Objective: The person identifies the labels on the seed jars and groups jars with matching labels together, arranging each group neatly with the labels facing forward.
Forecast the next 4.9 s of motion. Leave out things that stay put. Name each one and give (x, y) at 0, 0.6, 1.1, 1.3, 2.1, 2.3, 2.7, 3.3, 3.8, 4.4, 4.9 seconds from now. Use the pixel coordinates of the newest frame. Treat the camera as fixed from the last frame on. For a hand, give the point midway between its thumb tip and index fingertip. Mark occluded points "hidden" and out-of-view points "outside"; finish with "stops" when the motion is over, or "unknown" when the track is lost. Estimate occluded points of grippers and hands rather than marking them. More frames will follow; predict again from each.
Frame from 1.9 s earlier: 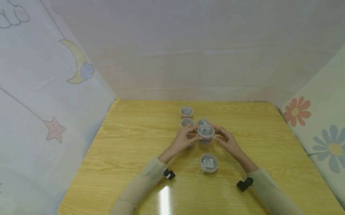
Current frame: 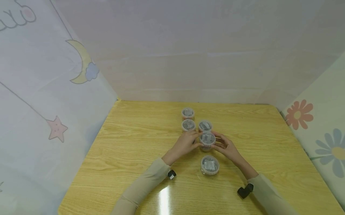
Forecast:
left hand: (207, 140) (207, 141) (208, 142) (208, 142) (207, 141) (206, 142) (207, 144) (207, 149) (207, 151) (208, 158) (208, 162)
right hand: (216, 140) (216, 140) (217, 141) (217, 141) (218, 141) (219, 141) (221, 141) (222, 144) (222, 150) (222, 158) (221, 161)

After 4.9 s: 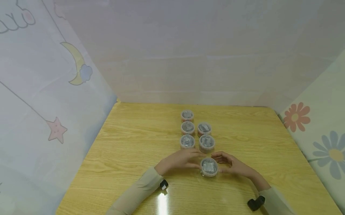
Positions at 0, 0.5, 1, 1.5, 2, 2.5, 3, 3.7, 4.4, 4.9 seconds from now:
clear-lidded seed jar with red label: (209, 167) (209, 167) (209, 167) (209, 165) (207, 161) (205, 158) (203, 155) (200, 154) (197, 152) (195, 150)
left hand: (208, 164) (208, 165) (208, 164) (208, 161) (206, 157) (204, 154) (201, 153) (199, 152) (196, 149) (193, 147)
right hand: (220, 163) (218, 165) (218, 165) (218, 162) (217, 158) (215, 155) (212, 153) (210, 152) (207, 149) (205, 147)

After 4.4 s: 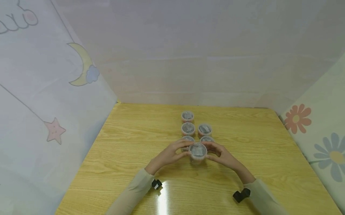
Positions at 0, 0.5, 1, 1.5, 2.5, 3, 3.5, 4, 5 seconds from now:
clear-lidded seed jar with red label: (198, 153) (196, 151) (195, 147) (194, 145) (194, 143) (194, 140) (194, 139) stops
left hand: (196, 150) (193, 148) (193, 144) (194, 143) (194, 140) (193, 138) stops
right hand: (208, 151) (205, 148) (203, 145) (203, 142) (202, 141) (202, 139) (202, 137) stops

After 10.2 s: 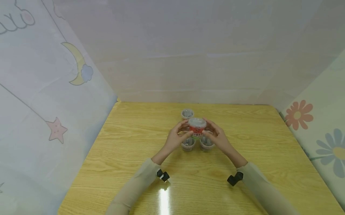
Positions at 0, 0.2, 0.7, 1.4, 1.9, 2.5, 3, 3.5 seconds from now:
clear-lidded seed jar with red label: (197, 128) (197, 126) (199, 124) (200, 122) (200, 120) (199, 119) stops
left hand: (194, 126) (194, 124) (195, 121) (197, 118) (197, 117) stops
right hand: (207, 125) (208, 124) (209, 122) (210, 119) (210, 118) (210, 117) stops

